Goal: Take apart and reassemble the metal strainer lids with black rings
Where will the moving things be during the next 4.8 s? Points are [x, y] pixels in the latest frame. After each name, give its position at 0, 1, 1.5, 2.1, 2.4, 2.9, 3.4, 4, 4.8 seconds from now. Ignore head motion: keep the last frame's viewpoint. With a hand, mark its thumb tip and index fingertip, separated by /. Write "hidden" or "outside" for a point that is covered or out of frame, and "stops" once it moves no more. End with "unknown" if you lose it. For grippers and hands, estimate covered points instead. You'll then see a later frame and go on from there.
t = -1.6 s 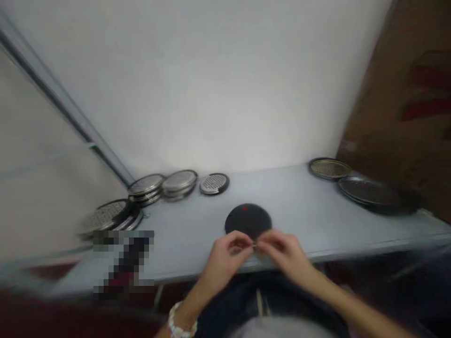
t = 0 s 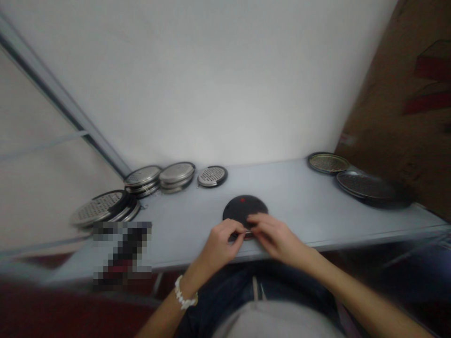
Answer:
perforated metal lid assembly with black base: [245, 215] [246, 214] [246, 213] [245, 211] [250, 204] [246, 182] [263, 171] [266, 169] [266, 169]
black plastic base with raised rim: [381, 191] [381, 191] [381, 191] [381, 191] [381, 191] [381, 191] [378, 192] [310, 202] [259, 218]
shallow solid metal tray: [365, 185] [365, 185] [365, 185] [365, 185] [365, 185] [365, 185] [361, 185] [296, 200] [231, 224]
thin metal mesh disc: hidden hidden hidden hidden hidden hidden [359, 184] [293, 201] [232, 227]
left hand: [242, 233]/[245, 236] [244, 233]/[246, 239] [247, 232]/[250, 235] [255, 243]/[255, 222] [250, 225]/[255, 214] [243, 176]/[236, 170] [258, 174]/[255, 174] [262, 201]/[261, 192] [211, 217]/[215, 218]
right hand: [258, 235]/[251, 236] [259, 233]/[251, 238] [260, 231]/[256, 237] [262, 220]/[259, 224] [259, 216]/[253, 223] [269, 207]/[262, 206] [370, 191]/[378, 192] [310, 221]/[312, 209] [261, 236]/[264, 222]

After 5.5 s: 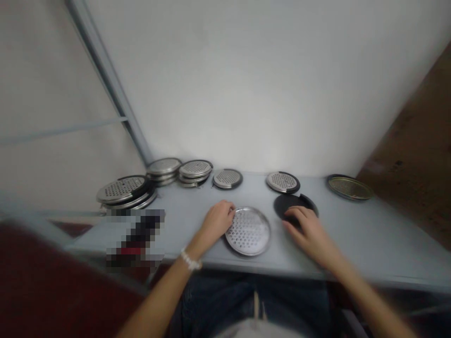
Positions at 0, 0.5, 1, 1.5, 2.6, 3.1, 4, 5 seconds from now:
black plastic base with raised rim: [296, 208] [315, 205] stops
shallow solid metal tray: [247, 230] [237, 205] [210, 190] [226, 197] [262, 207] [274, 210] [274, 218] [272, 215]
thin metal mesh disc: [245, 230] [237, 206] [209, 190] hidden hidden [239, 202] stops
left hand: [234, 212]/[237, 213] [221, 198]/[223, 194] [197, 190]/[196, 185] [223, 201]/[220, 197] [244, 200]/[244, 201] [238, 212]/[237, 199] [230, 213]/[231, 214] [222, 211]/[223, 204]
right hand: [286, 221]/[286, 216] [268, 209]/[269, 207] [275, 207]/[276, 209] [272, 210]/[272, 211] [280, 202]/[276, 197] [290, 201]/[285, 197] stops

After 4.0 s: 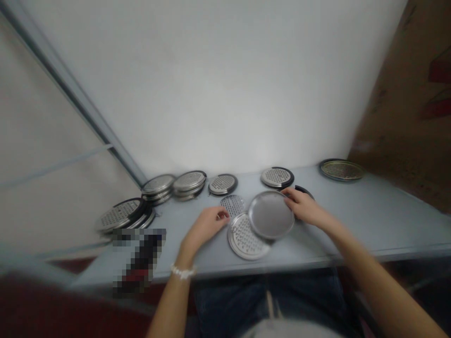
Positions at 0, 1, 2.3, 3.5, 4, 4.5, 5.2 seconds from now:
perforated metal lid: [250, 236] [250, 236] [235, 246] [234, 257] stops
shallow solid metal tray: [271, 215] [270, 212] [275, 222] [273, 225] stops
thin metal mesh disc: [233, 206] [233, 206] [233, 206] [232, 209] [232, 208] [266, 222] [273, 226]
left hand: [229, 218]/[230, 219] [221, 217]/[221, 210] [223, 222]/[230, 220] [225, 215]/[227, 218] [225, 216]/[228, 219] [251, 225]/[256, 227] [258, 235]/[261, 238]
right hand: [285, 199]/[278, 196] [286, 197]/[278, 194] [293, 207]/[293, 209] [288, 205]/[292, 209] [288, 203]/[292, 208] [287, 205]/[290, 210] [287, 216]/[286, 214]

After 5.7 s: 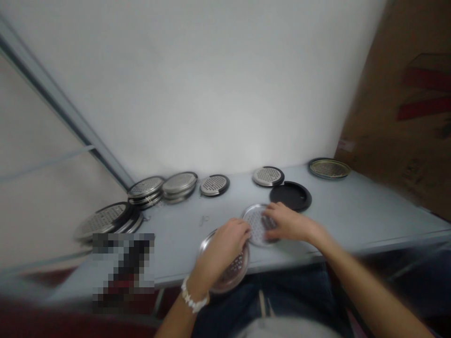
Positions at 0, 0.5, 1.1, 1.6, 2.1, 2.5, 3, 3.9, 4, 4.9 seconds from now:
perforated metal lid: [223, 260] [223, 260] [223, 260] [223, 260] [223, 260] [223, 260] [223, 260] [223, 260] [223, 260] [248, 201]
left hand: [249, 235]/[251, 237] [246, 240]/[252, 240] [247, 241]/[252, 241] [248, 241]/[252, 242] [246, 241]/[252, 242] [247, 241]/[252, 241] [246, 242]/[249, 240] [217, 223]/[223, 228] [215, 221]/[220, 225] [229, 209]/[232, 209]
right hand: [267, 235]/[263, 220] [264, 241]/[260, 217] [262, 241]/[262, 220] [262, 239]/[257, 210] [272, 237]/[265, 205] [271, 231]/[265, 208] [276, 201]/[281, 188] [283, 195]/[286, 187] [282, 195]/[285, 187] [268, 200]/[263, 204]

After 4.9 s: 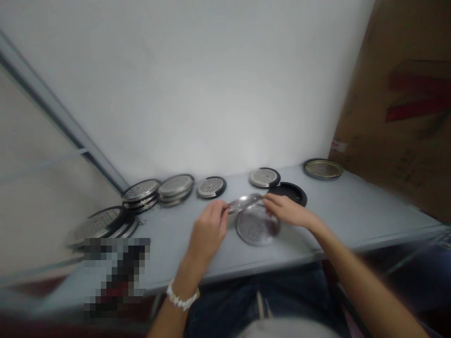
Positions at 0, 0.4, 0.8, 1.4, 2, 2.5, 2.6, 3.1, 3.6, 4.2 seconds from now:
black plastic base with raised rim: [287, 196] [287, 196] [287, 196] [287, 196] [287, 196] [287, 196] [287, 196] [287, 196] [281, 199] [268, 215]
perforated metal lid: [244, 203] [254, 219] [249, 223] [245, 224] [244, 224] [244, 223] [245, 222] [246, 222] [247, 222] [253, 218]
shallow solid metal tray: [257, 225] [257, 225] [250, 230] [246, 229] [244, 229] hidden hidden hidden [247, 227] [253, 223]
left hand: [226, 211]/[229, 211] [247, 235]/[249, 238] [246, 250]/[237, 210] [246, 251]/[241, 209] [247, 253]/[244, 217] [255, 242]/[244, 217] [256, 240]/[246, 217] [249, 242]/[240, 214] [249, 245]/[241, 215] [253, 242]/[244, 213]
right hand: [264, 201]/[260, 206] [272, 207]/[264, 205] [262, 211]/[258, 206] [258, 215]/[253, 206] [260, 218]/[253, 214] [260, 212]/[255, 210] [260, 211]/[255, 209] [261, 211]/[258, 211] [295, 194]/[293, 187] [272, 198]/[269, 200]

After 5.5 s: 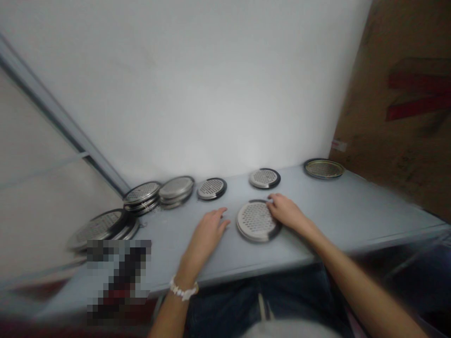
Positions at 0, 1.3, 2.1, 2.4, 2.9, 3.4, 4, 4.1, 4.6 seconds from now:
black plastic base with raised rim: [262, 221] [246, 211] stops
perforated metal lid: [256, 220] [242, 210] stops
small metal wire clip: hidden [236, 219] [211, 207] [212, 210] [243, 259] [241, 267] [247, 269] stops
left hand: [228, 222]/[228, 211] [238, 223]/[238, 224] [208, 211]/[209, 211] [205, 214]/[211, 213] [240, 265]/[249, 265] [249, 273]/[250, 282] [248, 270]/[250, 275] [247, 270]/[250, 278] [247, 272]/[249, 280]
right hand: [268, 202]/[267, 200] [235, 230]/[231, 222] [232, 278]/[224, 262] [237, 281]/[230, 275] [242, 259]/[250, 269] [240, 271]/[245, 279] [247, 272]/[247, 274] [246, 272]/[248, 269] [244, 272]/[251, 280]

